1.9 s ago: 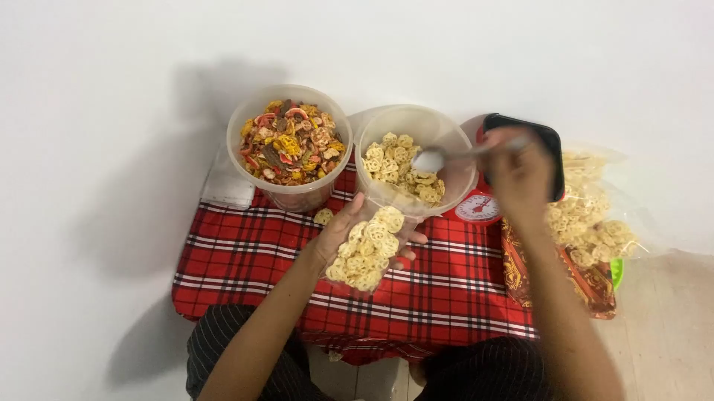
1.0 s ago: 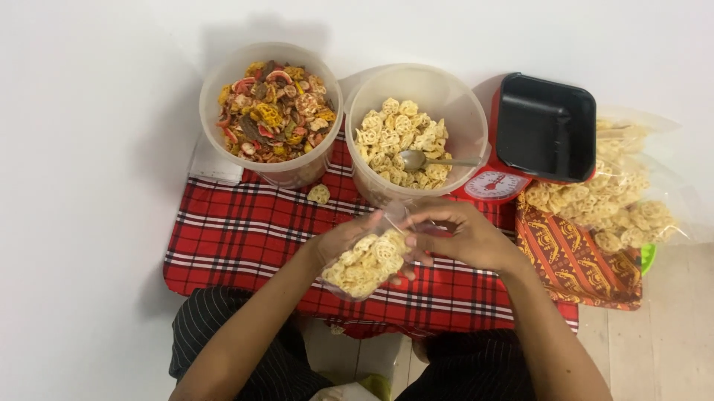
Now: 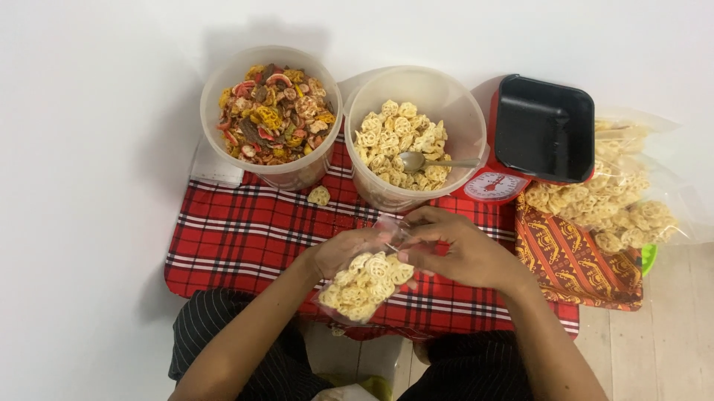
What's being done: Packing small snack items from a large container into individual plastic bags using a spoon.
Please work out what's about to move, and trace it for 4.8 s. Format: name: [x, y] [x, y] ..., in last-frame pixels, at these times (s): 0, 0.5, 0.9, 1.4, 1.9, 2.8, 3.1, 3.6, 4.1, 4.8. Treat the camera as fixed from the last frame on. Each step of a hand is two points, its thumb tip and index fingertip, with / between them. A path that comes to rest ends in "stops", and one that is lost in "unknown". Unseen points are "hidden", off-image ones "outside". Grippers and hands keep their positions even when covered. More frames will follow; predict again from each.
metal spoon: [438, 163] [438, 163] [438, 163] [434, 149] [432, 110] [420, 118] [415, 119] [451, 91] [420, 96] [406, 100]
clear zip bag of wheel snacks: [366, 278] [363, 267] [347, 237] [321, 191] [321, 189] [325, 188] [327, 187] [337, 198] [344, 206] [347, 207]
left hand: [371, 235]/[391, 251] [385, 218]/[416, 239] [350, 190]/[385, 193] [271, 124]/[335, 123] [264, 121]/[339, 112] [281, 123]/[351, 120] [286, 124]/[354, 123] [312, 131]/[374, 139] [330, 135]/[388, 155] [337, 139]/[393, 158]
right hand: [404, 259]/[397, 252] [423, 228]/[397, 236] [442, 177]/[437, 155] [451, 137]/[458, 134] [448, 104]/[439, 102] [450, 103]/[441, 101] [441, 103]/[432, 103] [496, 68]/[482, 67] [459, 67]/[449, 69] [444, 70]/[433, 75]

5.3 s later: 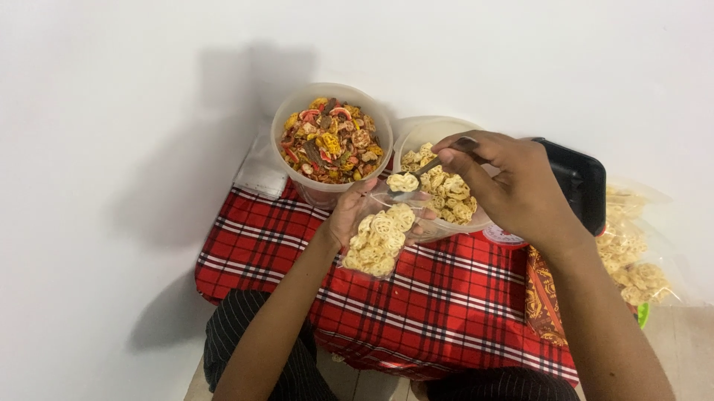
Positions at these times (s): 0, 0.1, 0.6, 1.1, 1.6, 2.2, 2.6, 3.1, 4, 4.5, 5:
metal spoon: [432, 164] [434, 162] [458, 145] [457, 202] [478, 195] stops
clear zip bag of wheel snacks: [379, 235] [378, 235] [377, 234] [382, 248] [387, 256] [391, 246] [393, 250] [391, 257] [388, 251] [388, 253] [396, 253]
left hand: [372, 177]/[424, 195] [370, 178]/[423, 194] [370, 180]/[422, 197] [381, 197]/[423, 207] [392, 201]/[426, 213] [410, 256]/[411, 225] [410, 262]/[415, 233] [403, 261]/[415, 238] [403, 200]/[426, 196] [403, 200]/[427, 192] [414, 219]/[421, 208]
right hand: [446, 157]/[440, 157] [446, 156]/[441, 158] [490, 132]/[484, 128] [469, 187]/[478, 171] [408, 233]/[405, 218] [418, 221]/[420, 203] [426, 228]/[425, 215] [417, 238]/[412, 226] [415, 241]/[410, 218] [411, 237]/[402, 224] [419, 225]/[414, 222]

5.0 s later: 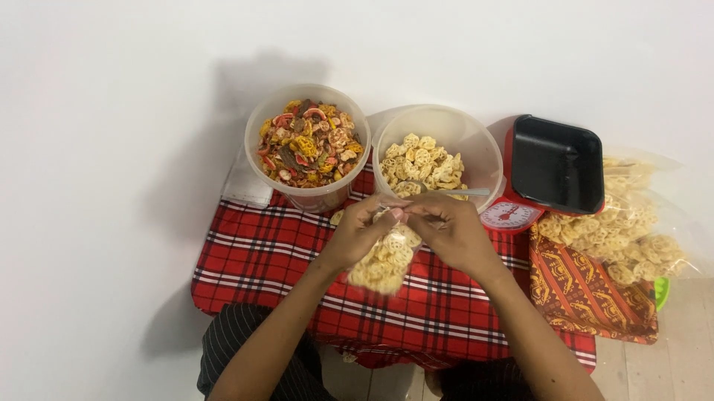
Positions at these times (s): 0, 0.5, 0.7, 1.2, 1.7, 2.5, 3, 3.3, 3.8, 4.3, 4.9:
clear zip bag of wheel snacks: [385, 253] [382, 244] [380, 249] [385, 258] [379, 249] [381, 246] [385, 253] [383, 250] [383, 248] [387, 270] [386, 252]
left hand: [401, 216]/[409, 204] [385, 199]/[407, 208] [388, 201]/[407, 216] [396, 211]/[404, 204] [390, 211]/[394, 205] [381, 214]/[381, 212] [385, 220]/[387, 218] [388, 226]/[387, 227] [390, 230]/[391, 226] [394, 233]/[396, 230] [384, 221]/[386, 217]
right hand: [407, 221]/[402, 218] [402, 230]/[395, 217] [396, 239]/[392, 229] [402, 225]/[397, 217] [400, 234]/[401, 223] [408, 229]/[404, 224] [409, 235]/[409, 232] [398, 239]/[398, 234] [393, 239]/[398, 233] [412, 244]/[409, 241] [404, 242]/[400, 234]

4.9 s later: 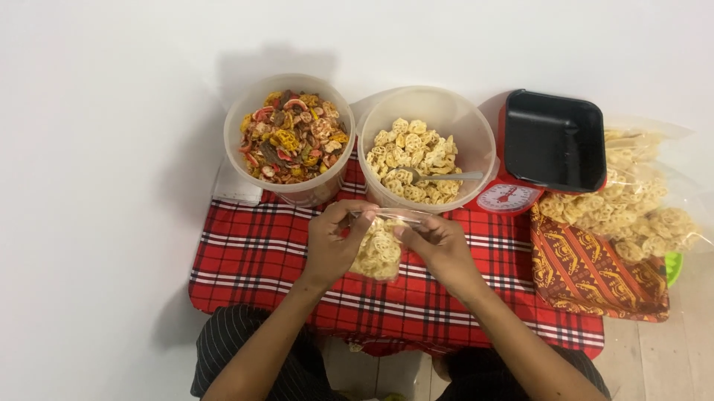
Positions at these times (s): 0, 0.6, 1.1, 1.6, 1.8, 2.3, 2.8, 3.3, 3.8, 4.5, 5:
clear zip bag of wheel snacks: [378, 245] [377, 246] [380, 258] [379, 250] [381, 249] [373, 247] [370, 252] [375, 256] [374, 248] [389, 232] [405, 237]
left hand: [373, 213]/[376, 208] [376, 213]/[379, 208] [387, 231]/[389, 221] [385, 226]/[386, 224] [388, 227]/[387, 226] [377, 216]/[377, 212] [378, 218]/[370, 206] [390, 229]/[388, 217] [391, 231]/[383, 208] [392, 260]/[396, 223] [415, 269]/[403, 251]
right hand: [396, 233]/[392, 225] [394, 226]/[390, 214] [399, 232]/[395, 221] [396, 239]/[393, 224] [396, 233]/[391, 224] [400, 227]/[391, 216] [401, 231]/[391, 218] [406, 241]/[397, 238] [397, 239]/[391, 234] [431, 209]/[426, 215] [400, 236]/[410, 191]

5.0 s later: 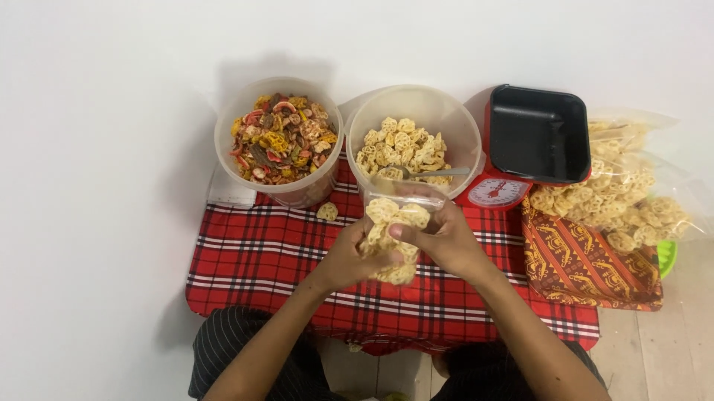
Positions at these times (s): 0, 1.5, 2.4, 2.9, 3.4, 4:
clear zip bag of wheel snacks: [395, 234] [376, 228] [572, 77] [543, 73] [557, 75] [582, 68]
left hand: [406, 265]/[394, 248] [340, 201]/[368, 201] [548, 81]/[545, 58] [524, 83]/[514, 60] [519, 68]/[507, 45] [567, 88]/[557, 63]
right hand: [390, 233]/[398, 189] [395, 201]/[378, 191] [555, 105]/[600, 79] [548, 100]/[590, 57] [627, 79]/[659, 53] [582, 93]/[602, 76]

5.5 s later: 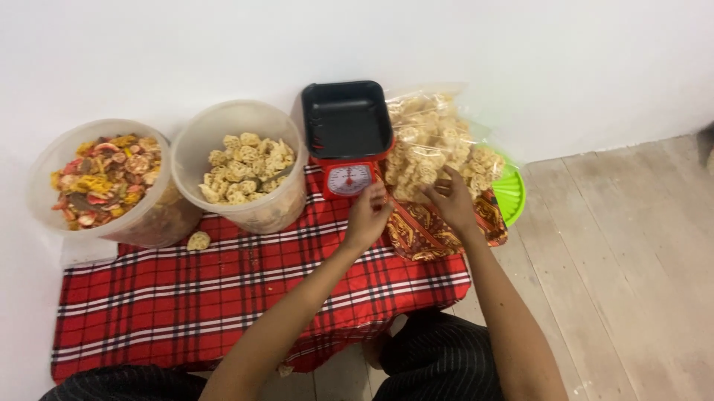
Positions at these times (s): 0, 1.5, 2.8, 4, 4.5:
clear zip bag of wheel snacks: [424, 159] [450, 158] stops
clear zip bag of wheel snacks: [482, 169] [495, 190] [470, 213] stops
left hand: [393, 203]/[382, 185] [476, 214]/[479, 190] [447, 226]/[449, 200] [125, 258]/[89, 241] [86, 260]/[86, 266]
right hand: [420, 184]/[447, 167] [491, 209]/[511, 206] [530, 194]/[557, 193] [244, 267]/[251, 257] [243, 293]/[248, 285]

